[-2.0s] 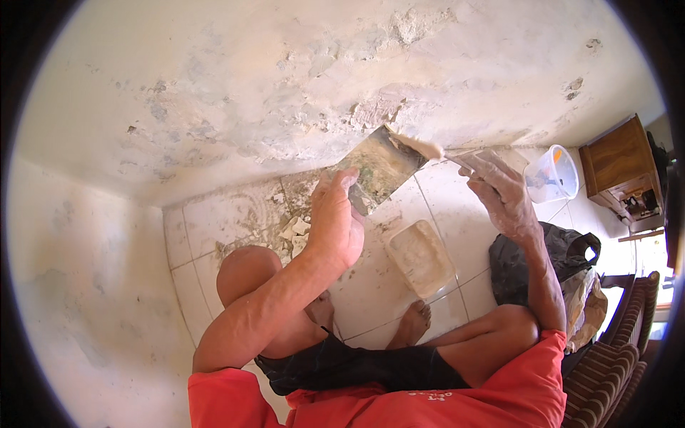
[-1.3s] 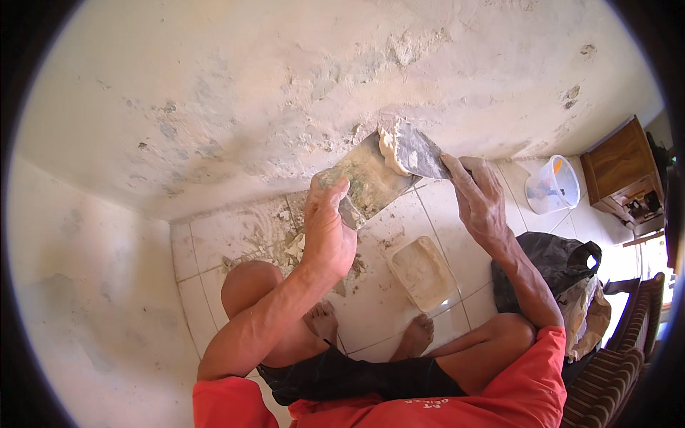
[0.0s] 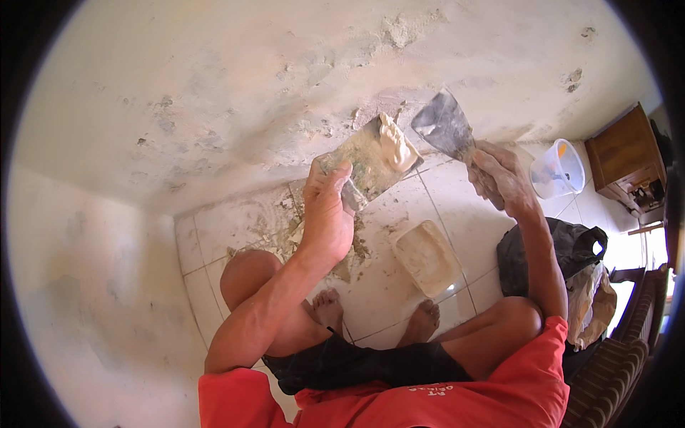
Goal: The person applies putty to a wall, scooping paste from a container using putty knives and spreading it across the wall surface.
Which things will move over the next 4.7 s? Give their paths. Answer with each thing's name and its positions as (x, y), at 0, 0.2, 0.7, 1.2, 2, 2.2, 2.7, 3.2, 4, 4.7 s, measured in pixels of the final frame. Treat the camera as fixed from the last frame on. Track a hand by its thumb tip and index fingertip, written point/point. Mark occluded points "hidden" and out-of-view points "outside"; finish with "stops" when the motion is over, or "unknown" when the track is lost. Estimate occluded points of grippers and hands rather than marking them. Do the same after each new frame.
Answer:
wide flat metal scraper blade: (372, 160) (353, 139) (370, 157) (226, 118) (220, 122) (219, 120) (215, 122) (203, 131) (205, 131) (274, 185)
putty knife with gray handle: (463, 148) (463, 177) (447, 187) (426, 169) (397, 158) (396, 152) (362, 144) (296, 145) (364, 139) (347, 186)
left hand: (345, 164)/(333, 151) (340, 155)/(327, 142) (341, 171)/(338, 167) (226, 152)/(208, 139) (207, 170)/(214, 145) (205, 164)/(212, 140) (202, 164)/(209, 138) (186, 180)/(197, 152) (185, 177)/(196, 149) (252, 187)/(255, 183)
right hand: (477, 152)/(472, 168) (476, 184)/(468, 197) (468, 189)/(457, 202) (431, 168)/(427, 178) (398, 156)/(395, 160) (397, 151)/(394, 155) (356, 143)/(350, 149) (274, 159)/(280, 158) (361, 140)/(355, 142) (359, 217)/(344, 210)

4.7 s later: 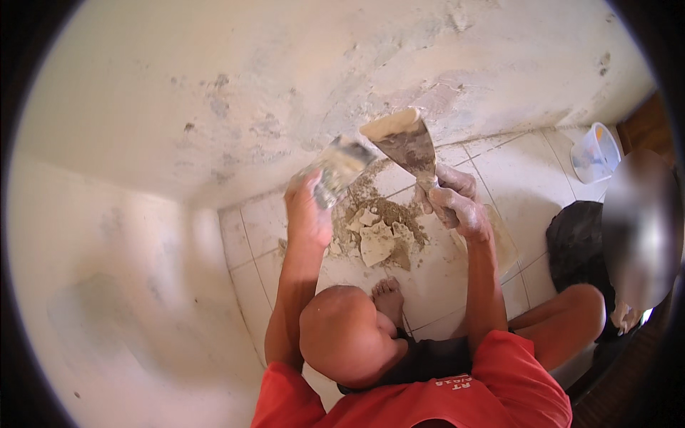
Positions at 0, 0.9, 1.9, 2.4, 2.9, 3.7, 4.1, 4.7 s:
wide flat metal scraper blade: (340, 169) (333, 184) (347, 179) (243, 177) hidden hidden hidden (354, 218)
putty knife with gray handle: (422, 166) (410, 167) (418, 215) (477, 157) (481, 137) (488, 93) (498, 57) (491, 112)
left hand: (318, 171)/(319, 168) (312, 188)/(305, 175) (323, 197)/(324, 196) (217, 207)/(195, 186) unknown
right hand: (437, 197)/(419, 191) (426, 182)/(415, 161) (439, 226)/(417, 220) (486, 164)/(476, 164) (488, 138)/(483, 140) (501, 81)/(512, 90) (514, 41)/(503, 47) (501, 107)/(501, 115)

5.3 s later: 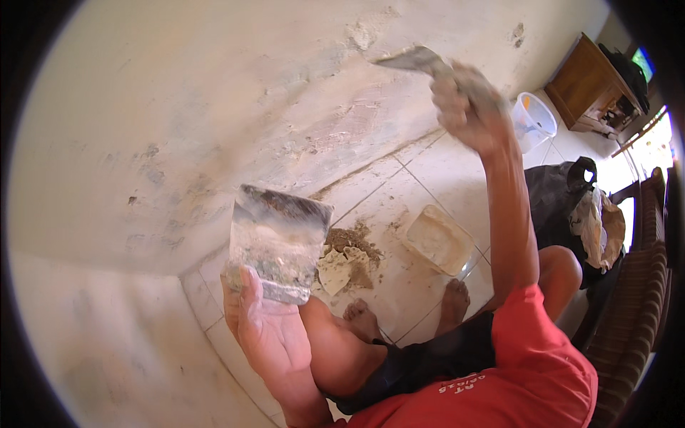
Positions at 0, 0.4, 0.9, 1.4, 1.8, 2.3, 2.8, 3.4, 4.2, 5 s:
wide flat metal scraper blade: (276, 243) (285, 203) (268, 200) (281, 209) (158, 274) (181, 301) (185, 307) (195, 303) (197, 304) (202, 301)
putty knife with gray handle: (437, 70) (345, 171) (380, 158) (363, 205) (382, 180) (320, 192) (280, 169) (299, 175) (306, 167) (398, 126)
left hand: (245, 276)/(241, 250) (255, 213)/(253, 207) (246, 213)/(233, 206) (253, 243)/(251, 239) (158, 334)/(139, 309) (189, 337)/(173, 323) (183, 345)/(164, 324) (189, 342)/(171, 321) (190, 339)/(170, 318) (187, 332)/(179, 311)
right hand: (456, 63)/(452, 76) (376, 191)/(358, 172) (393, 173)/(383, 171) (385, 207)/(375, 222) (389, 186)/(379, 184) (317, 195)/(314, 186) (257, 178)/(293, 161) (294, 177)/(294, 168) (298, 168)/(300, 160) (392, 127)/(394, 117)

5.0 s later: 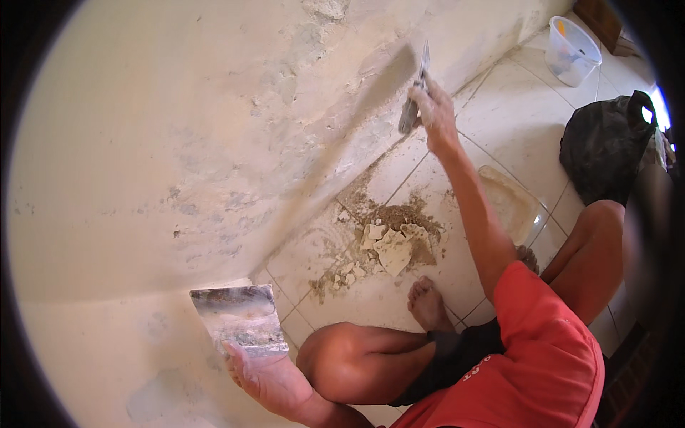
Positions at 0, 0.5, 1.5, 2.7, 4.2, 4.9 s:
wide flat metal scraper blade: (241, 320) (246, 322) (245, 323) (242, 332) (272, 266) (251, 291)
putty knife with gray handle: (417, 88) (356, 125) (394, 130) (294, 189) (344, 200) (371, 193)
left hand: (229, 350)/(224, 331) (228, 350)/(222, 327) (231, 351)/(223, 336) (229, 356)/(219, 340) (253, 279)/(247, 271) (248, 309)/(238, 307)
right hand: (408, 91)/(412, 78) (350, 139)/(350, 126) (392, 142)/(397, 121) (281, 207)/(302, 177) (361, 207)/(343, 193) (379, 194)/(370, 197)

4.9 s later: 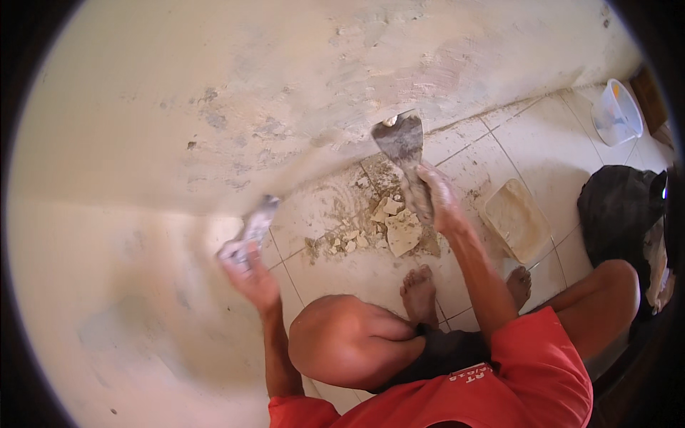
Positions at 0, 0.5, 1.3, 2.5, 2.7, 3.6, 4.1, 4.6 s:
wide flat metal scraper blade: (255, 228) (210, 276) (236, 261) (237, 271) (244, 274) (267, 258) (270, 256) (297, 180)
putty knife with gray handle: (410, 164) (345, 127) (306, 134) (380, 168) (357, 158) (420, 78) (479, 30) (592, 160)
left hand: (247, 246)/(235, 242) (196, 318)/(176, 302) (217, 302)/(189, 279) (209, 316)/(204, 290) (220, 323)/(222, 298) (234, 307)/(229, 282) (243, 300)/(240, 276) (346, 317)/(359, 306)
right hand: (418, 167)/(407, 168) (329, 139)/(351, 120) (289, 145)/(306, 125) (385, 179)/(389, 171) (362, 166)/(367, 158) (430, 82)/(437, 73) (494, 35)/(498, 23) (602, 190)/(600, 172)

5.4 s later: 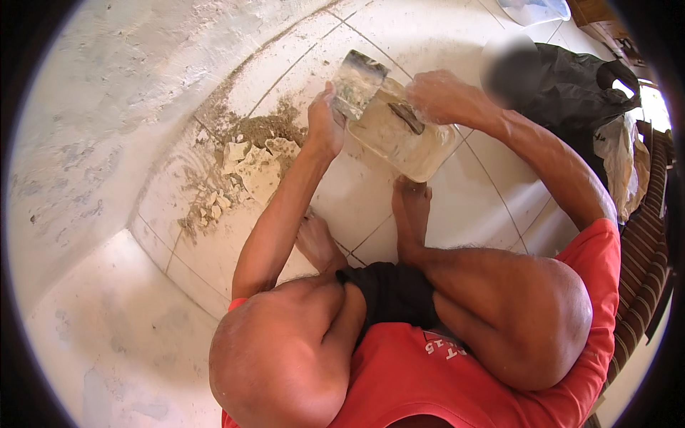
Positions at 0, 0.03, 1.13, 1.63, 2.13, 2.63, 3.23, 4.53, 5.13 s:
wide flat metal scraper blade: (358, 85) (359, 83) (352, 87) (359, 96) (324, 101) (374, 121) (379, 132) (381, 131) (371, 103)
putty knife with gray handle: (410, 113) (411, 113) (402, 122) (436, 127) (460, 127) (475, 126) (456, 143) (452, 144) (433, 151)
left hand: (329, 88)/(335, 96) (330, 88)/(336, 96) (325, 91)/(334, 88) (317, 100)/(325, 94) (307, 114)/(306, 103) (359, 119)/(360, 108) (369, 131)/(362, 113) (364, 135)/(354, 118) (351, 114)/(335, 109)
right hand: (421, 105)/(427, 103) (423, 105)/(429, 102) (414, 111)/(416, 107) (445, 112)/(436, 108) (480, 135)/(472, 126) (494, 142)/(496, 117) (472, 152)/(476, 139) (459, 154)/(462, 141) (459, 171)/(440, 157)

